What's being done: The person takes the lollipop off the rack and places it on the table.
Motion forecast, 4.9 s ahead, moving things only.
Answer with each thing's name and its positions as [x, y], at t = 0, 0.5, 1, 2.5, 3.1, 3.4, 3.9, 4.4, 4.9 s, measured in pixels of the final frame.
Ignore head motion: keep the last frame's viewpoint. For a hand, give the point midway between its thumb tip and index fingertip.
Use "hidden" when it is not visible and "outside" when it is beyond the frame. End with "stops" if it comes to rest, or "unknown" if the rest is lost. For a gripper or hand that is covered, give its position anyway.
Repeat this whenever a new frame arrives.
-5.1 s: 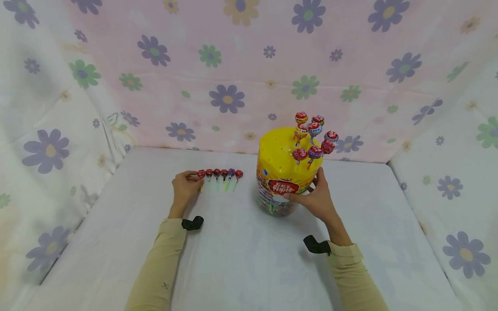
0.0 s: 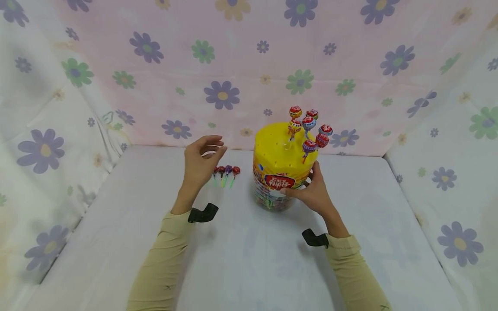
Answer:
orange lollipop with yellow stick: [294, 127] [294, 127] [286, 121] [228, 182] stops
orange lollipop with red stick: [295, 113] [295, 113] [295, 113] [295, 113] [295, 113] [295, 113] [294, 113] [270, 106] [240, 124]
left hand: [220, 143] [282, 135] [279, 123] [223, 183] [226, 166] [246, 138] [286, 118] [267, 111] [236, 129]

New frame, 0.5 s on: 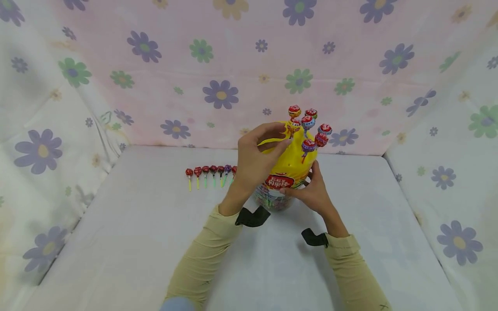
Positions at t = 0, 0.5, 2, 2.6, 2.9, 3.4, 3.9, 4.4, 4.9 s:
orange lollipop with yellow stick: [293, 126] [285, 120] [227, 182] stops
orange lollipop with red stick: [294, 112] [294, 112] [294, 112] [294, 112] [294, 112] [293, 113] [269, 105] [238, 124] [222, 149]
left hand: [281, 134] [278, 123] [223, 183] [226, 166] [245, 138] [285, 117] [266, 111] [235, 129] [219, 153]

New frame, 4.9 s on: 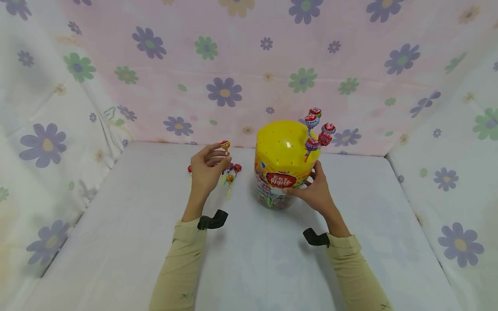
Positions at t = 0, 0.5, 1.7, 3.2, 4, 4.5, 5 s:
orange lollipop with red stick: [225, 146] [221, 174] [223, 182] stops
purple lollipop with red stick: [311, 146] [311, 146] [311, 146] [303, 137] [214, 169] [212, 180] [211, 181]
left hand: [222, 150] [216, 176] [221, 164] [295, 141] [208, 171] [206, 181] [206, 182]

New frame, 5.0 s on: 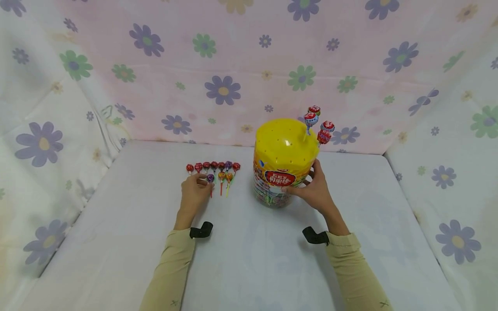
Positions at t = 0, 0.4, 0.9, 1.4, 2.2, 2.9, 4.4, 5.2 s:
blue lollipop with yellow stick: [310, 120] [310, 120] [310, 120] [311, 122] [271, 115] [200, 164] hidden [204, 180]
left hand: [205, 181] [223, 167] [285, 141] [305, 126] [265, 119] [195, 166] [237, 156] [319, 139]

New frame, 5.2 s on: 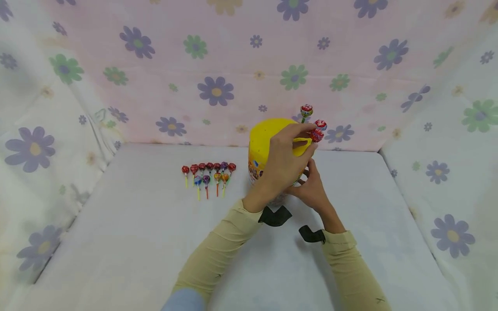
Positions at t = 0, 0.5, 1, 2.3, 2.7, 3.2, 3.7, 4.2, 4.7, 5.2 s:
red lollipop with yellow stick: [316, 136] [315, 128] [257, 139] [189, 182] stops
green lollipop with red stick: [306, 111] [306, 111] [306, 111] [306, 111] [306, 111] [306, 111] [307, 112] [309, 106] [267, 115] [214, 129]
left hand: [312, 137] [311, 129] [252, 138] [183, 180] [200, 162] [262, 122] [300, 116] [304, 107] [260, 118] [210, 131]

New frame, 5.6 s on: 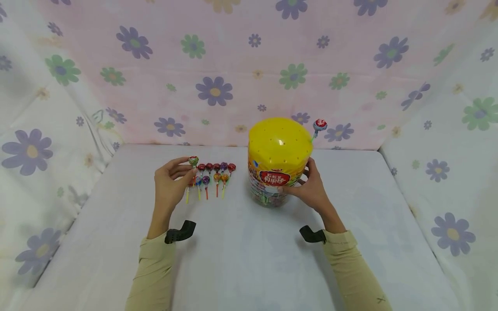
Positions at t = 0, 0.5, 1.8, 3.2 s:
green lollipop with red stick: [194, 162] [178, 182] stops
blue and red lollipop with green stick: [320, 126] [320, 126] [320, 126] [290, 112]
left hand: [188, 163] [171, 183] [288, 155] [286, 113]

